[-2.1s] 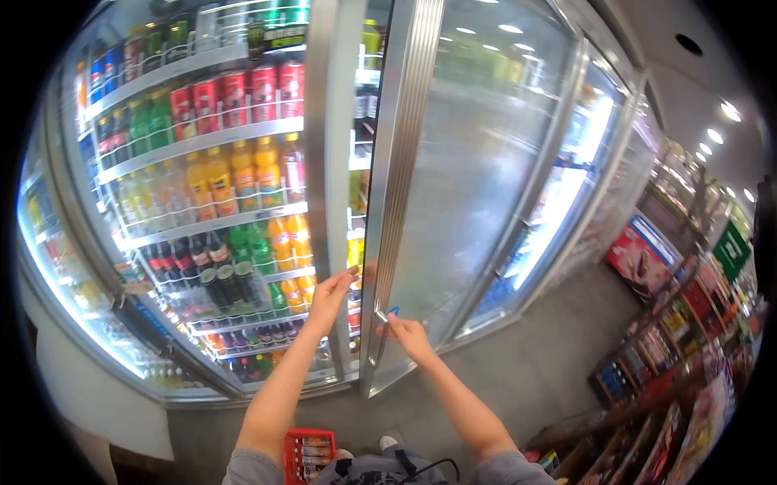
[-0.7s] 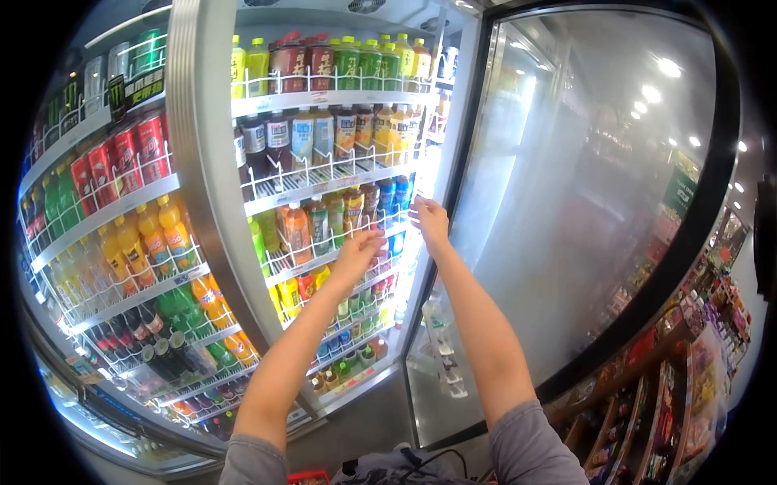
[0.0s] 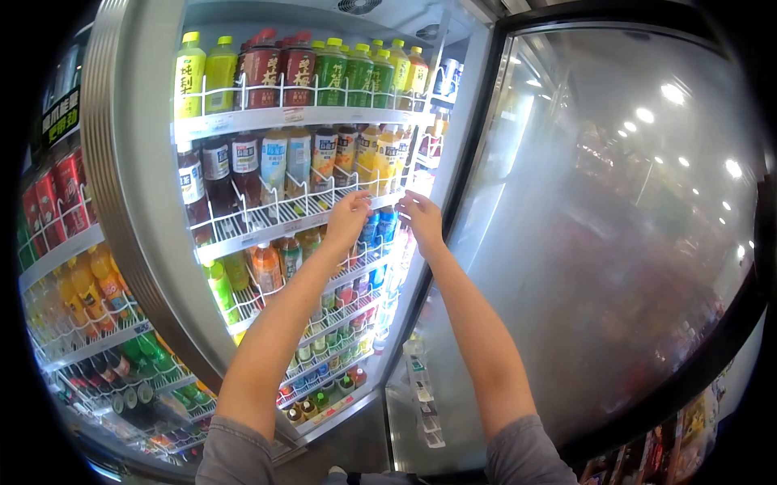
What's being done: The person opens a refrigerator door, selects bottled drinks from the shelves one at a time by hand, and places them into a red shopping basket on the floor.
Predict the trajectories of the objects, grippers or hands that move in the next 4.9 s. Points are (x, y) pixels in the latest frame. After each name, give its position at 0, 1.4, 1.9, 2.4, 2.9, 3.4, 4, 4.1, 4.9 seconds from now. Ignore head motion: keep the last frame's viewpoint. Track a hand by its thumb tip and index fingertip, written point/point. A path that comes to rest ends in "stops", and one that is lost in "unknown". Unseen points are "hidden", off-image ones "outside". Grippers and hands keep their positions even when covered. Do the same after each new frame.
yellow oolong tea bottle: (386, 160) (388, 149) (400, 146) (395, 160) (374, 193) (346, 222) (276, 363) (251, 391) hidden
left hand: (367, 206)/(368, 195) (385, 161)/(376, 150) (394, 156)/(391, 145) (386, 153)/(387, 147) (371, 199)/(364, 178) (344, 235)/(327, 201) (284, 366)/(235, 317) (259, 388)/(206, 342) unknown
right hand: (405, 198)/(405, 192) (386, 162)/(393, 156) (392, 159)/(408, 152) (397, 170)/(412, 154) (377, 208)/(395, 185) (351, 237)/(366, 203) (293, 360)/(287, 303) (271, 382)/(259, 323) unknown

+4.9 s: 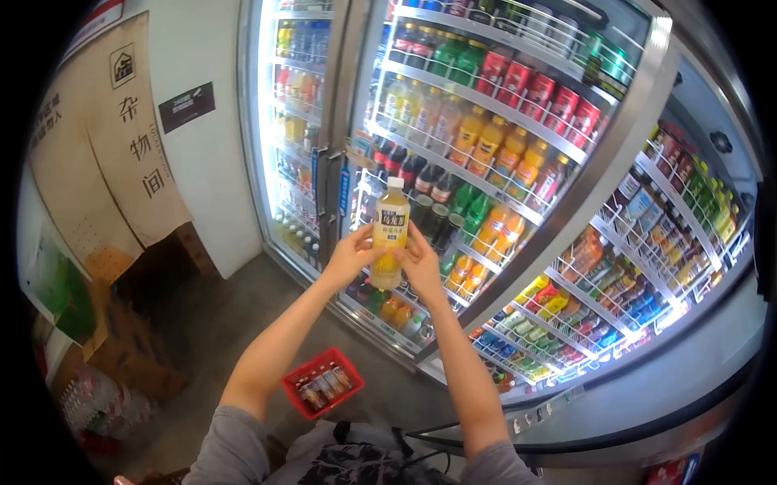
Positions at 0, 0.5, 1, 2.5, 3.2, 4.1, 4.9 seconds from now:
fogged glass refrigerator door: (643, 394) (643, 394) (643, 394) (643, 394) (643, 394) (643, 394) (666, 296)
yellow oolong tea bottle: (390, 234) (308, 256) (297, 324) (321, 381) (319, 388) (325, 388) (325, 388)
left hand: (384, 249)/(375, 221) (304, 266)/(299, 252) (298, 330)/(289, 324) (324, 385)/(320, 383) (320, 392)/(318, 392) (305, 331)/(310, 331) (496, 268)/(500, 268)
right hand: (395, 251)/(408, 224) (313, 267)/(317, 248) (303, 326)/(301, 314) (323, 383)/(322, 377) (323, 392)/(322, 385) (325, 330)/(326, 325) (541, 290)/(545, 281)

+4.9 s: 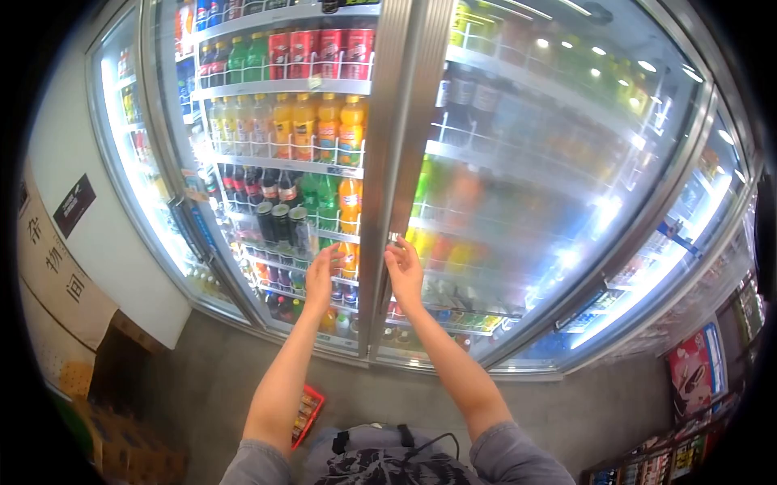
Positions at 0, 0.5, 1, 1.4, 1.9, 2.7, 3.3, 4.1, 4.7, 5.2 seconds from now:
fogged glass refrigerator door: (534, 206) (528, 208) (511, 226) (518, 259) (622, 303) (699, 343) stops
left hand: (321, 251)/(337, 247) (343, 233)/(360, 230) (333, 234)/(353, 236) (378, 253)/(394, 280) (420, 369)/(429, 381) (471, 251)/(484, 254) (571, 242)/(579, 239) (593, 162)/(592, 153) (607, 157)/(601, 148) (609, 164)/(608, 153)
right hand: (387, 255)/(394, 241) (386, 247)/(391, 253) (388, 260)/(384, 271) (396, 317)/(404, 317) (425, 260)/(443, 244) (571, 207)/(576, 201) (611, 242)/(611, 240) (614, 189)/(615, 187) (615, 172)/(620, 172) (609, 167)/(615, 161)

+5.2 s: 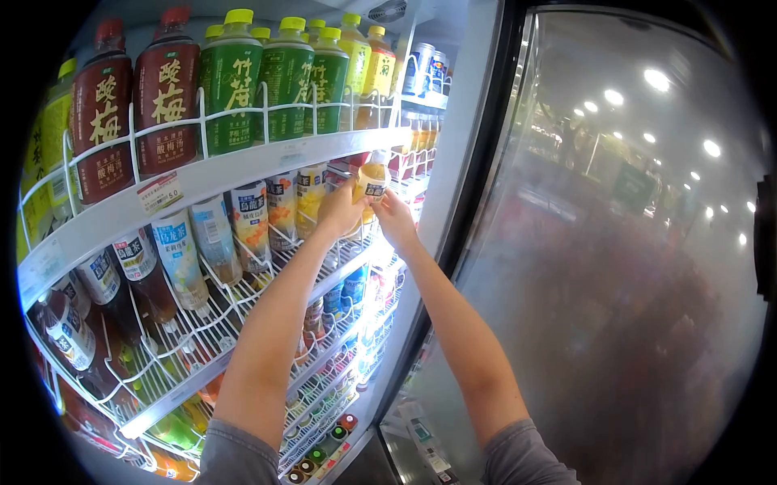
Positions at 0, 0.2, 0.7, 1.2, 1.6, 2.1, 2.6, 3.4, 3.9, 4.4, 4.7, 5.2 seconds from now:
yellow oolong tea bottle: (370, 184) (376, 185) (393, 193) (385, 291) (360, 413) outside hidden hidden outside outside outside outside
left hand: (370, 198)/(357, 178) (376, 199)/(365, 175) (391, 207)/(378, 176) (386, 296)/(376, 272) (365, 441)/(342, 404) outside unknown
right hand: (374, 203)/(375, 185) (384, 203)/(385, 190) (406, 214)/(418, 188) (400, 318)/(405, 271) (388, 445)/(385, 391) outside unknown

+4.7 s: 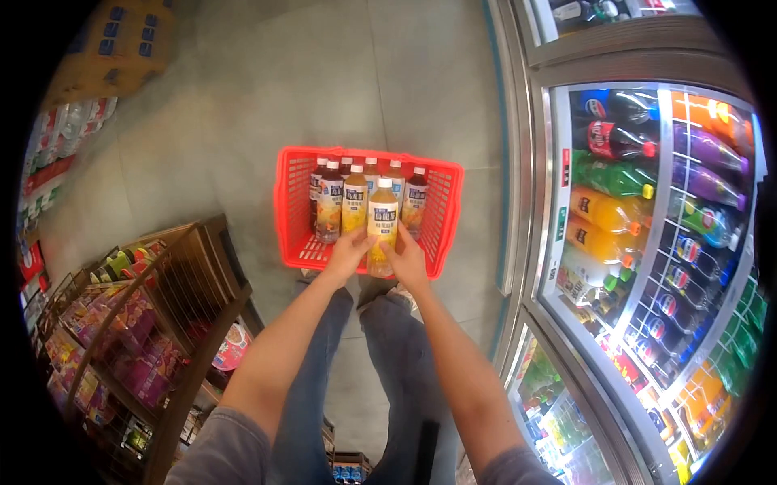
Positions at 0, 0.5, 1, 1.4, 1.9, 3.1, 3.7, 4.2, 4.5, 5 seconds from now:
fogged glass refrigerator door: (571, 430) (571, 430) (571, 430) (571, 430) (571, 430) hidden hidden hidden hidden outside
yellow oolong tea bottle: (382, 228) (381, 207) stops
left hand: (374, 237)/(375, 227) (376, 217)/(373, 212) (380, 242)/(375, 231) (469, 433)/(469, 374) unknown
right hand: (382, 245)/(399, 219) (380, 220)/(396, 201) (389, 253)/(406, 234) (554, 445)/(582, 374) unknown

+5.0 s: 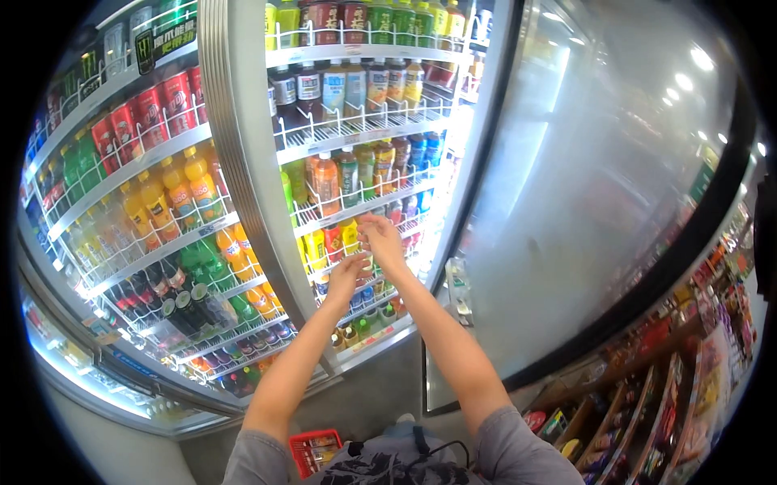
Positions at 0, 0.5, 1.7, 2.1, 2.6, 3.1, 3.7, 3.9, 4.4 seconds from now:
green tea bottle: (288, 194) (288, 194) (286, 184) (291, 178) (296, 176) (321, 166) (365, 211) (365, 226) (269, 321)
left hand: (360, 263)/(367, 257) (323, 232)/(308, 219) (280, 189)/(269, 193) (283, 182)/(268, 189) (290, 186)/(275, 186) (310, 179)/(296, 169) (366, 221)/(336, 198) (368, 237)/(337, 210) (281, 324)/(240, 297)
right hand: (367, 225)/(363, 218) (334, 208)/(331, 205) (294, 181)/(292, 172) (290, 188)/(292, 174) (294, 190)/(296, 175) (314, 184)/(317, 164) (362, 202)/(358, 190) (362, 217)/(361, 199) (276, 306)/(269, 271)

